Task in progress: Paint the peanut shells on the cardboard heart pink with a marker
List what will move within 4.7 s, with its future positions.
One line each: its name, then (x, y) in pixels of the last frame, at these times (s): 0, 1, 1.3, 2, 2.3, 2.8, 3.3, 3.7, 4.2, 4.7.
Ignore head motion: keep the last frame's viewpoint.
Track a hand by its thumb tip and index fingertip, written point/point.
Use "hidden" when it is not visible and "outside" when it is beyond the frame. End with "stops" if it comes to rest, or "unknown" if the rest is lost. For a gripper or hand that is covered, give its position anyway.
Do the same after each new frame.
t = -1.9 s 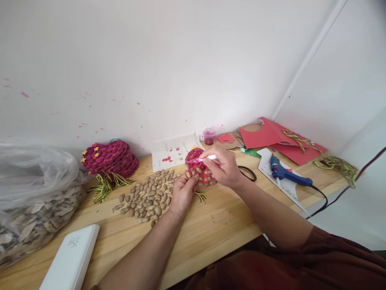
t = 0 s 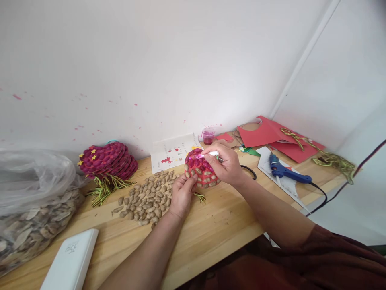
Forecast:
white marker with pink tip: (207, 155) (204, 159) (204, 159) (209, 152) (213, 144) (211, 126) (209, 128) (212, 125) (207, 146) (206, 151)
left hand: (201, 175)/(193, 182) (201, 175)/(198, 179) (202, 175)/(198, 179) (202, 176)/(201, 178) (201, 173)/(200, 174) (200, 172)/(198, 177) stops
right hand: (206, 156)/(203, 157) (204, 158)/(202, 161) (204, 159)/(202, 161) (210, 151)/(207, 152) (218, 140)/(214, 140) (209, 124)/(211, 128) (206, 127)/(208, 130) (212, 122)/(212, 125) (207, 143)/(205, 146) (205, 150)/(202, 152)

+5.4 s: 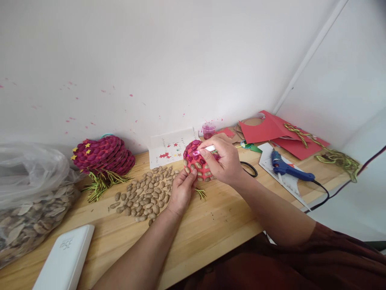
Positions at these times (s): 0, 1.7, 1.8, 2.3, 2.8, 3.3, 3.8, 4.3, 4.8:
white marker with pink tip: (204, 151) (206, 148) (206, 148) (207, 149) (208, 151) (210, 150) (211, 146) (211, 146) (211, 150)
right hand: (203, 148)/(200, 152) (204, 148)/(202, 150) (205, 149)/(202, 150) (208, 149)/(204, 149) (209, 149)/(206, 150) (211, 147)/(208, 149) (213, 143)/(210, 145) (212, 145)/(209, 147) (211, 147)/(209, 150)

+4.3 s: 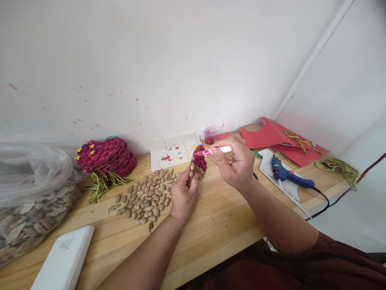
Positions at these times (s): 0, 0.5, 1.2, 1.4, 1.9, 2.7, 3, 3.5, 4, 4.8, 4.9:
white marker with pink tip: (213, 151) (213, 154) (213, 155) (210, 158) (212, 158) (211, 158) (210, 158) (208, 159) (210, 154) (208, 153) (210, 151)
left hand: (197, 175)/(197, 181) (196, 175)/(196, 182) (195, 175)/(197, 176) (195, 175)/(197, 176) (195, 175)/(196, 179) (195, 175)/(195, 180) (195, 175)/(195, 181) (195, 175)/(195, 180) (198, 171)/(200, 171) (200, 173)/(201, 176) (200, 173)/(201, 175)
right hand: (214, 149)/(212, 152) (213, 151)/(212, 154) (213, 153)/(212, 155) (210, 155)/(210, 158) (209, 156)/(207, 158) (210, 156)/(208, 157) (209, 155)/(207, 158) (208, 158)/(205, 160) (211, 153)/(208, 155) (207, 153)/(205, 154) (207, 152)/(205, 154)

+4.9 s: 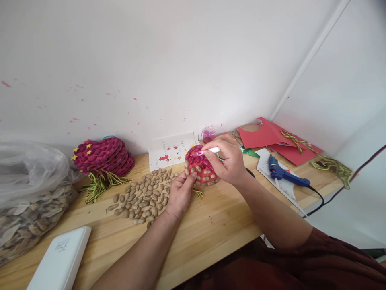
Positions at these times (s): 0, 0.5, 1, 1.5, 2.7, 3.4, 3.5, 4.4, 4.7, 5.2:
white marker with pink tip: (207, 151) (206, 153) (209, 149) (210, 148) (208, 127) (209, 125) (209, 126) (211, 149) stops
right hand: (205, 151)/(203, 153) (205, 152)/(203, 154) (208, 148)/(206, 149) (209, 147)/(207, 148) (205, 128)/(209, 130) (208, 125)/(210, 128) (208, 125)/(210, 128) (210, 147)/(210, 148) stops

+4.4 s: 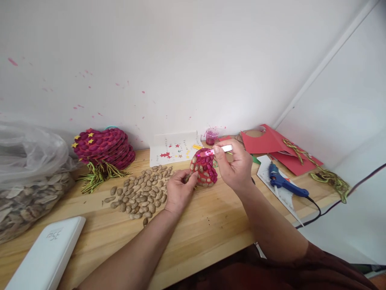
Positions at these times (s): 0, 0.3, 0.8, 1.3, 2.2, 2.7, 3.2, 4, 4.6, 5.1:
cardboard heart with peanut shells: (204, 168) (204, 168) (204, 168) (204, 167) (200, 164) (194, 162) (195, 163) stops
white marker with pink tip: (216, 151) (214, 152) (215, 153) (216, 153) (222, 159) (215, 164) (210, 166) (210, 165) (215, 161) (213, 163)
left hand: (197, 173)/(197, 175) (197, 174)/(197, 175) (198, 175)/(198, 175) (198, 175)/(199, 174) (194, 174)/(195, 173) (188, 172)/(189, 172) stops
right hand: (216, 149)/(215, 149) (214, 150)/(213, 151) (215, 150)/(214, 151) (216, 151)/(215, 152) (225, 158)/(222, 157) (216, 162)/(213, 160) (210, 164)/(208, 164) (210, 163)/(208, 163) (215, 160)/(213, 159) (215, 162)/(211, 160)

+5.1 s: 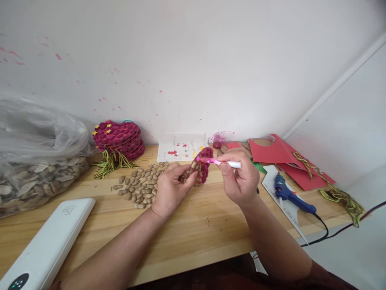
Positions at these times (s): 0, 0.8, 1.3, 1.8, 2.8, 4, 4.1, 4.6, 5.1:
cardboard heart with peanut shells: (202, 165) (201, 165) (202, 165) (201, 167) (205, 171) stops
right hand: (222, 162)/(219, 160) (221, 163)/(217, 161) (218, 165)/(214, 164) (217, 163)/(214, 162) (214, 162)/(210, 162) (215, 159)/(212, 160) (216, 158)/(213, 160) (218, 157)/(215, 158) (221, 155)/(217, 155)

